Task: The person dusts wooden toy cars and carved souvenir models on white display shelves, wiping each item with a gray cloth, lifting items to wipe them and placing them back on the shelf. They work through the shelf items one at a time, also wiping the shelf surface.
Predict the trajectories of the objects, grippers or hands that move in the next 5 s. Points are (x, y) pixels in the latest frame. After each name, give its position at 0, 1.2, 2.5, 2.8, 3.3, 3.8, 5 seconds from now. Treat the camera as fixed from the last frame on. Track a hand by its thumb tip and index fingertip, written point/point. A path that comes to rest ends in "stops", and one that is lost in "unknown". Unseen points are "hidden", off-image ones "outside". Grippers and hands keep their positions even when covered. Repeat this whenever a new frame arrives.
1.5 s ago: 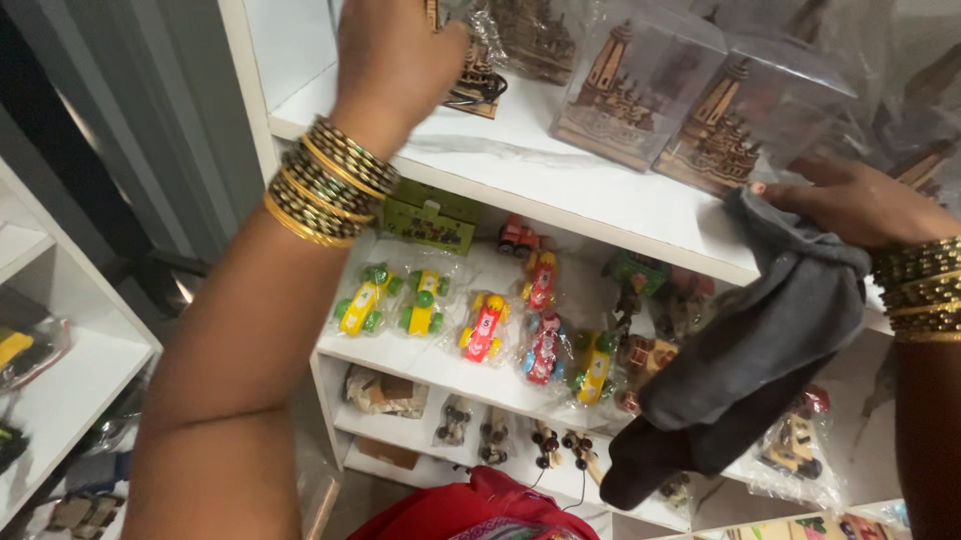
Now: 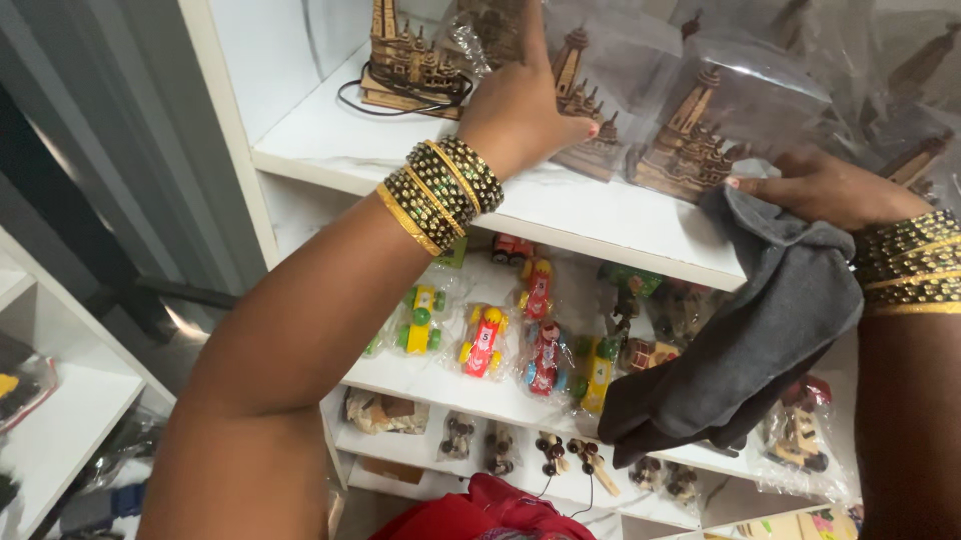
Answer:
gray cloth: (751, 330) (721, 366) outside outside (826, 320) (829, 325) (840, 366)
large wooden temple model in clear box: (598, 93) (581, 118) stops
medium wooden temple model in clear box: hidden (930, 189) (934, 197) (903, 189) (905, 128) hidden (890, 136)
left hand: (590, 131)/outside (645, 253)/(647, 118) (905, 216)/(812, 166) (875, 195)/(780, 147) (867, 199)/(783, 147) (866, 210)/(783, 144) (835, 147)/(794, 172)
right hand: (740, 180)/(761, 183) (846, 257)/(866, 246) outside outside (943, 174)/outside (956, 157)/outside (903, 246)/(931, 235)

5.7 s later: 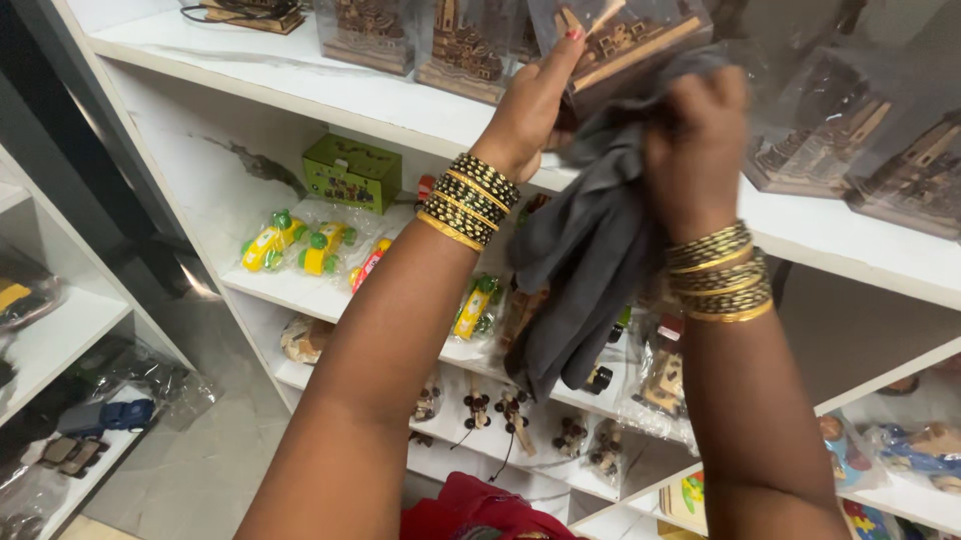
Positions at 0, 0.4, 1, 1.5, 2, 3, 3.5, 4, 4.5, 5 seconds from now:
gray cloth: (593, 240) (583, 254) (636, 227) (635, 223) (652, 277) (648, 278) (646, 280) (658, 266) (658, 273) (657, 279)
large wooden temple model in clear box: (366, 33) (366, 33) (366, 33) (366, 33) (366, 33) (366, 33) (366, 33) outside outside (369, 2)
medium wooden temple model in clear box: (623, 42) (626, 40) hidden hidden (645, 75) (621, 56) (612, 60) (625, 62) (639, 75) (638, 79)
left hand: (572, 38)/(602, 75) (582, 42)/(615, 67) (618, 117)/(599, 52) (612, 127)/(599, 58) (614, 111)/(573, 43) (561, 65)/(476, 29) (421, 6)/outside (364, 25)/outside (352, 26)/(352, 35) (340, 36)/(337, 28)
right hand: (657, 114)/(663, 104) (636, 122)/(642, 122) (698, 60)/(700, 38) (697, 52)/(696, 30) (752, 109)/(753, 82) (628, 119)/(637, 117) (627, 120)/(667, 106) (629, 128)/(665, 72) (642, 135)/(679, 90) (642, 136)/(678, 93)

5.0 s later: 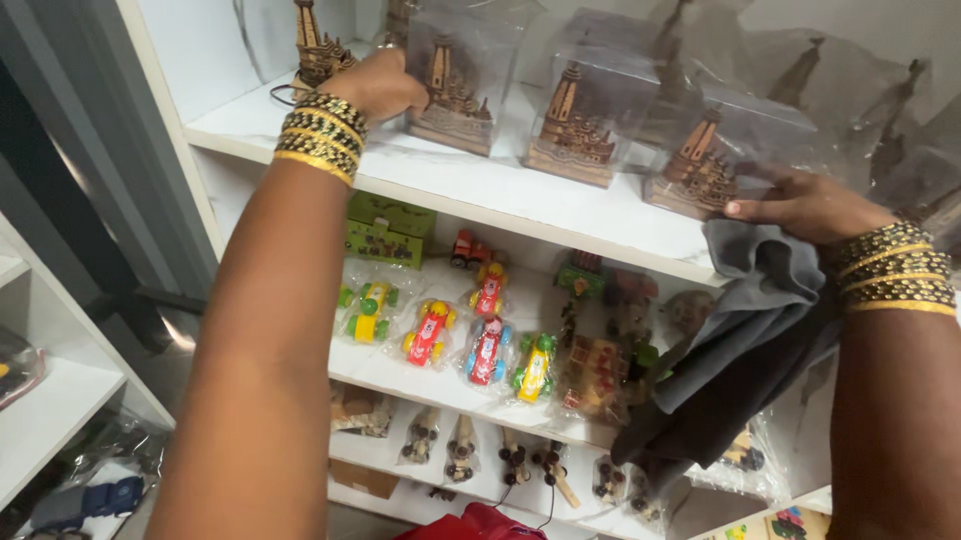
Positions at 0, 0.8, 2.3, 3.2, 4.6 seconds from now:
gray cloth: (743, 345) (718, 362) (888, 436) outside outside
large wooden temple model in clear box: (461, 83) (458, 115) stops
small wooden temple model in clear box: (926, 209) (926, 209) (908, 206) (714, 485) (687, 504)
left hand: (420, 110)/(411, 101) (534, 112)/(547, 61) (920, 244)/(836, 182) (719, 534)/(696, 485) (673, 524)/(666, 463)
right hand: (729, 211)/(746, 166) (763, 236)/(782, 225) (946, 337)/outside (784, 505)/(784, 486) (746, 508)/(759, 489)

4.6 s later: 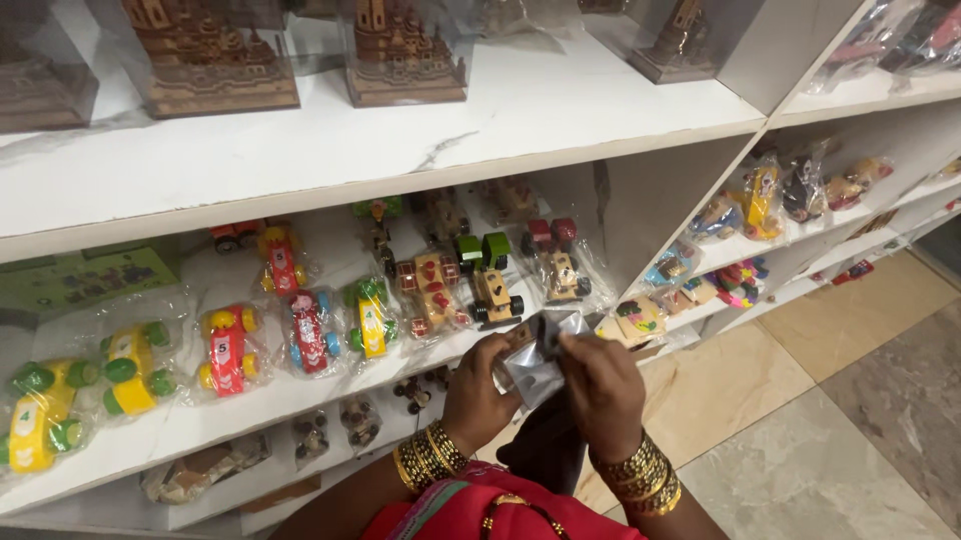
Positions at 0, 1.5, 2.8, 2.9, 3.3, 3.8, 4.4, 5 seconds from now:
gray cloth: (553, 420) (553, 210) (589, 207) (588, 201) (593, 205) (628, 185) (642, 188) (658, 159)
small wooden temple model in clear box: (538, 360) outside outside outside (565, 13) (545, 11) stops
small wooden temple model in clear box: (679, 37) (679, 37) (679, 37) (679, 37) (679, 37) outside outside outside
left hand: (533, 384)/(508, 339) outside/(529, 31) (533, 33)/outside (515, 30)/outside (548, 20)/outside (681, 1)/outside (687, 5)/outside (676, 3)/outside
right hand: (575, 347)/(577, 327) (627, 57)/outside (623, 60)/(601, 29) (613, 61)/(592, 19) (659, 48)/outside (671, 10)/outside (708, 20)/(711, 4) outside

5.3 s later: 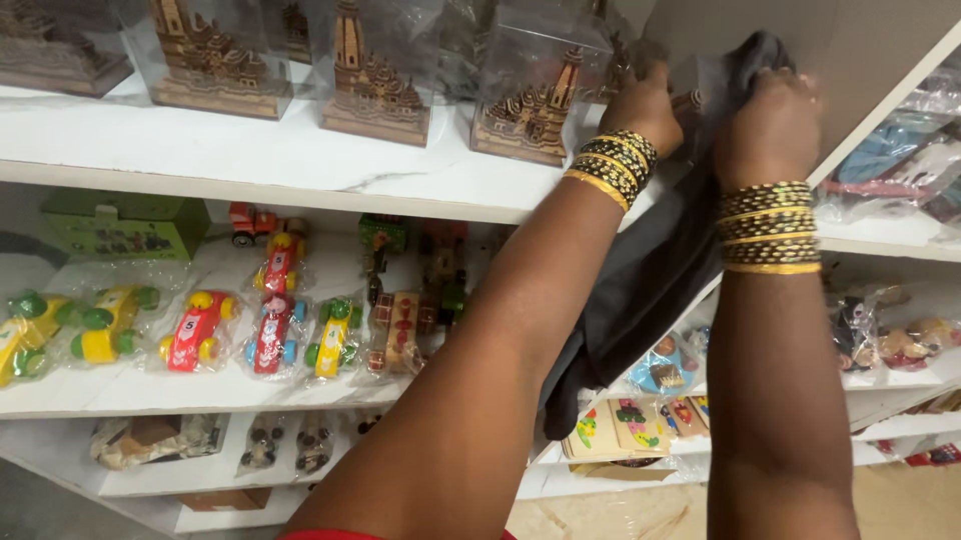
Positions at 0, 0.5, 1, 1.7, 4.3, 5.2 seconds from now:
gray cloth: (661, 262) (653, 271) (632, 306) (613, 331) (618, 287) (317, 431)
small wooden temple model in clear box: (691, 90) (677, 82) (673, 72) (695, 77) hidden hidden
left hand: (683, 116)/(669, 62) (689, 111)/(671, 55) (736, 72)/(645, 56) (748, 75)/(661, 21) (420, 449)/(467, 409) (292, 439)/(315, 421)
right hand: (738, 106)/(742, 85) (726, 109)/(714, 66) (681, 141)/(720, 85) (649, 204)/(646, 197) (630, 268)/(632, 242) (332, 442)/(334, 426)

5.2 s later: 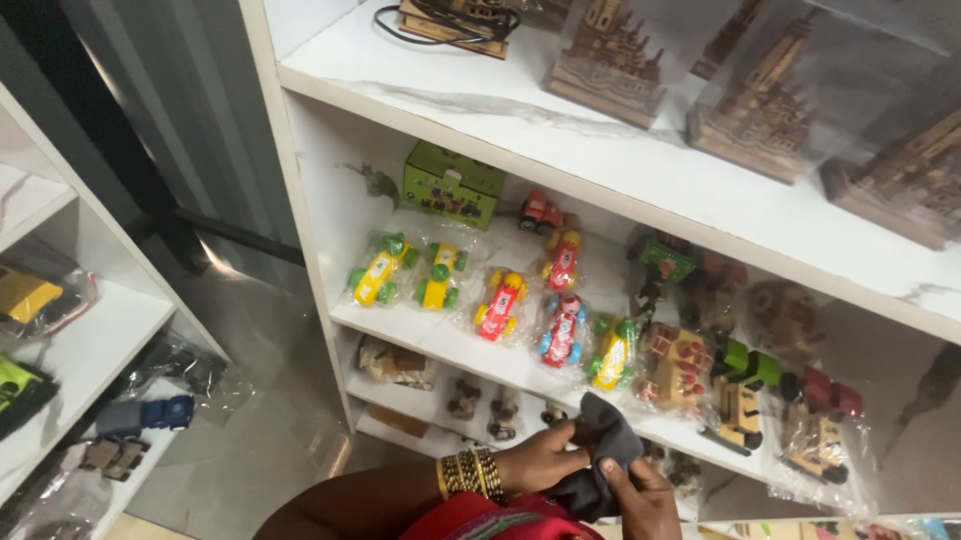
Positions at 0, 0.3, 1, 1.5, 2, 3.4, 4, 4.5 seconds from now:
gray cloth: (601, 450) (593, 461) (534, 473) outside outside (607, 421) (524, 345) (509, 371)
left hand: (596, 456)/(609, 444) (568, 503)/(580, 496) (530, 411)/(545, 412) (522, 434)/(539, 424) outside/(609, 501) (604, 411)/(612, 420) (493, 314)/(490, 274) (495, 331)/(492, 284)
right hand: (605, 463)/(600, 444) (588, 480)/(602, 446) (570, 536)/(585, 496) outside outside (609, 430)/(612, 391) (528, 281)/(541, 256) (510, 344)/(509, 321)

